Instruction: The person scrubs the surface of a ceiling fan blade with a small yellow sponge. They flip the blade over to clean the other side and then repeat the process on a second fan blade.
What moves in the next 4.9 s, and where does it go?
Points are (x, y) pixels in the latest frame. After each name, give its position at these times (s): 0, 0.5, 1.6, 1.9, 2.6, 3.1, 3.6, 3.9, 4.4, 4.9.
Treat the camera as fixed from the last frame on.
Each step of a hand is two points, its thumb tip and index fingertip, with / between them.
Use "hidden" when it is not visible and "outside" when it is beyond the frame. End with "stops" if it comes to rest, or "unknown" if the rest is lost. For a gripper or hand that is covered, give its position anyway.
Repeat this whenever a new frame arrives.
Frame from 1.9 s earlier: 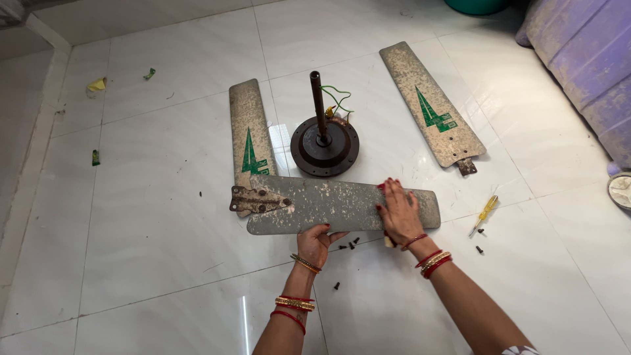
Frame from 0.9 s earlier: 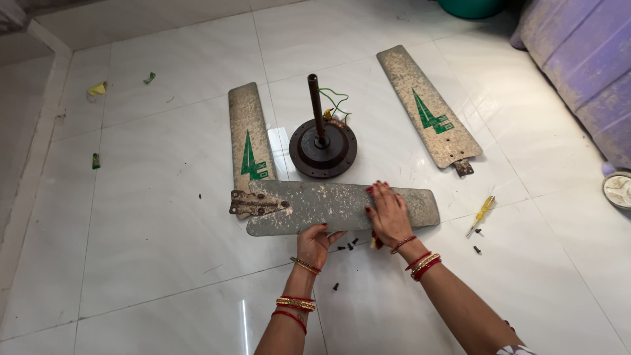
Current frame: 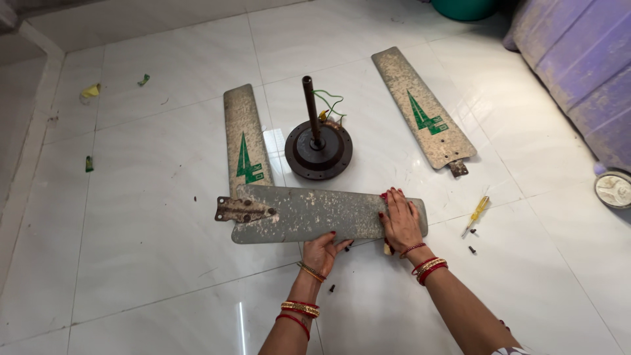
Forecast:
speckled grey fan blade with green logo: (323, 215) (309, 223) (291, 224) (289, 215) (291, 227) (291, 226) (294, 230) (293, 226) (296, 229) (304, 221)
pink and yellow scrubbing cloth: (389, 229) (338, 227) (354, 234) (387, 234) (357, 235) (338, 235) (358, 234) (358, 233) (366, 228) (350, 233)
left hand: (333, 232)/(334, 221) (335, 234)/(333, 226) (337, 240)/(333, 229) (341, 236)/(342, 232) (343, 239)/(341, 231) (337, 229)/(336, 220) (343, 240)/(342, 232) (343, 239)/(341, 230) (340, 239)/(340, 233) (321, 228)/(329, 222)
right hand: (382, 212)/(389, 191) (334, 229)/(334, 205) (345, 225)/(346, 201) (377, 219)/(386, 197) (347, 220)/(348, 197) (329, 227)/(332, 206) (347, 216)/(351, 196) (347, 217)/(352, 198) (355, 215)/(358, 195) (339, 226)/(342, 205)

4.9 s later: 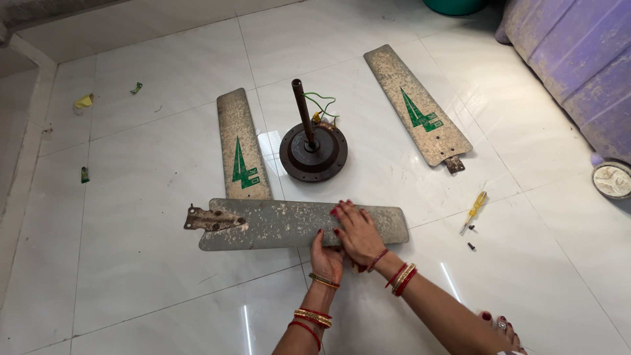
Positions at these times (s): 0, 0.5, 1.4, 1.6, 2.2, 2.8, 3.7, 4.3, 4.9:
speckled grey fan blade with green logo: (302, 224) (304, 219) (307, 219) (306, 218) (308, 218) (311, 218) (318, 217) (327, 219) (340, 222)
pink and yellow scrubbing cloth: (348, 235) (371, 231) (369, 230) (370, 230) (366, 229) (337, 232) (337, 233) (366, 224) (355, 227)
left hand: (319, 231)/(327, 224) (316, 229)/(322, 221) (318, 228)/(326, 222) (317, 228)/(326, 222) (313, 225)/(319, 219) (314, 227)/(321, 221) (310, 226)/(313, 216) (290, 228)/(309, 215) (287, 226)/(305, 210)
right hand: (337, 228)/(339, 206) (360, 218)/(362, 194) (356, 212)/(363, 192) (358, 212)/(366, 194) (354, 211)/(361, 190) (326, 229)/(329, 205) (328, 223)/(330, 201) (354, 207)/(360, 194) (342, 216)/(345, 195)

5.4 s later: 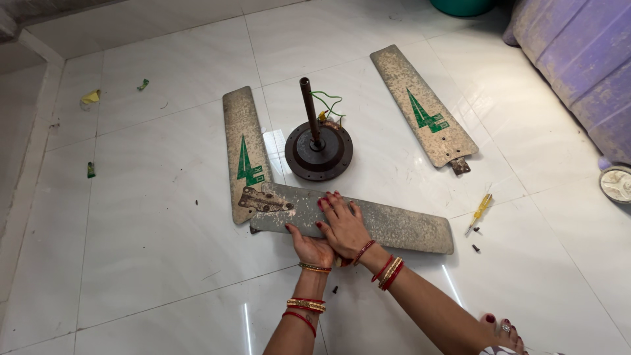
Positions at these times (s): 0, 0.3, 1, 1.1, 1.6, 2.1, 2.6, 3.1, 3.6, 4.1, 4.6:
speckled grey fan blade with green logo: (347, 219) (345, 223) (353, 222) (354, 224) (349, 222) (365, 227) (367, 226) (366, 228) (379, 234) stops
pink and yellow scrubbing cloth: (335, 231) (358, 227) (329, 230) (344, 231) (362, 225) (332, 230) (344, 233) (321, 244) (338, 246) (345, 240) (337, 226)
left hand: (285, 225)/(305, 207) (278, 230)/(300, 212) (275, 228)/(294, 209) (277, 229)/(296, 211) (268, 228)/(286, 208) (272, 225)/(289, 205) (269, 226)/(291, 205) (268, 225)/(294, 204) (270, 230)/(301, 207) (280, 223)/(298, 204) (283, 224)/(301, 205)
right hand: (322, 221)/(326, 199) (344, 211)/(349, 192) (315, 227)/(317, 200) (328, 222)/(331, 197) (348, 209)/(356, 188) (315, 225)/(315, 197) (326, 225)/(331, 198) (307, 252)/(293, 222) (323, 253)/(311, 224) (332, 247)/(329, 214) (318, 219)/(317, 190)

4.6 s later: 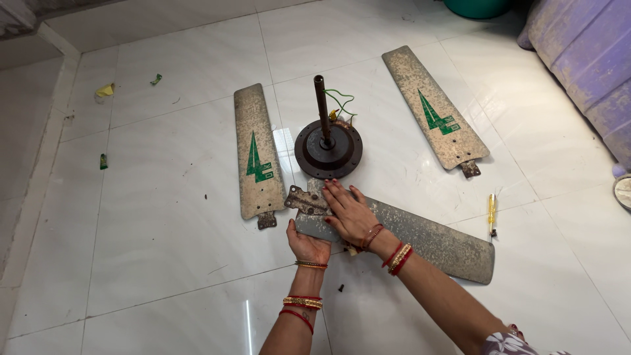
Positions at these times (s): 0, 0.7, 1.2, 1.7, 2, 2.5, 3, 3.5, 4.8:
speckled grey fan blade with green logo: (389, 234) (385, 230) (384, 231) (388, 231) (386, 231) (385, 232) (380, 233) (385, 233) (378, 225)
pink and yellow scrubbing cloth: (345, 225) (354, 234) (369, 226) (367, 226) (379, 224) (362, 231) (372, 230) (363, 231) (380, 220)
left hand: (291, 221)/(309, 202) (285, 218)/(302, 199) (286, 221)/(302, 203) (289, 222)/(305, 203) (287, 223)/(302, 204) (284, 224)/(299, 204) (281, 228)/(295, 208) (286, 227)/(300, 207) (277, 215)/(290, 195)
right hand: (327, 218)/(326, 188) (339, 231)/(341, 199) (353, 218)/(363, 190) (352, 218)/(359, 190) (364, 215)/(373, 189) (347, 224)/(354, 195) (357, 220)/(367, 194) (349, 227)/(355, 198) (366, 211)/(378, 183)

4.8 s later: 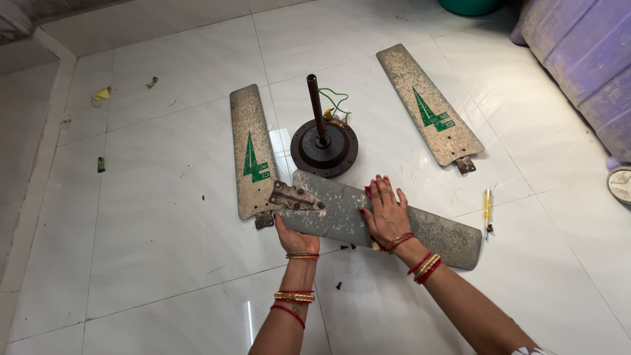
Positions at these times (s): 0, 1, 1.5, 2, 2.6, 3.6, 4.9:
speckled grey fan blade with green logo: (375, 222) (369, 168) (390, 172) (338, 112) (256, 142) (253, 155) (251, 154)
pink and yellow scrubbing cloth: (377, 217) (396, 171) (451, 177) (367, 168) (297, 197) (284, 207) (420, 187)
left hand: (275, 214)/(287, 194) (285, 192)/(316, 180) (336, 191)/(334, 138) (299, 189)/(297, 147) (251, 181)/(240, 167) (245, 194)/(235, 184) (425, 169)/(423, 163)
right hand: (363, 209)/(374, 181) (429, 144)/(399, 146) (433, 146)/(412, 141) (366, 128)/(360, 125) (287, 176)/(293, 165) (280, 188)/(284, 178) (425, 174)/(427, 161)

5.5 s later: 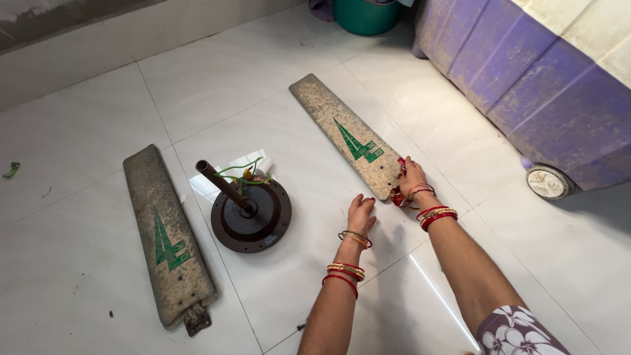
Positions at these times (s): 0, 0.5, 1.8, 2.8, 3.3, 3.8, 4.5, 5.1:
speckled grey fan blade with green logo: (351, 139) (343, 152) (303, 280) (319, 271) stops
pink and yellow scrubbing cloth: (399, 187) (376, 213) (238, 349) (218, 298) (225, 292) (245, 333) (257, 287) (226, 320)
left hand: (371, 200)/(362, 194) (311, 210)/(311, 201) (206, 324)/(196, 301) (181, 305)/(211, 280) (181, 303)/(217, 275) stops
right hand: (402, 172)/(408, 151) (364, 210)/(366, 206) (228, 334)/(217, 322) (212, 324)/(205, 277) (221, 325)/(213, 276) (246, 292)/(220, 288) (256, 292)/(255, 265) (230, 322)/(216, 293)

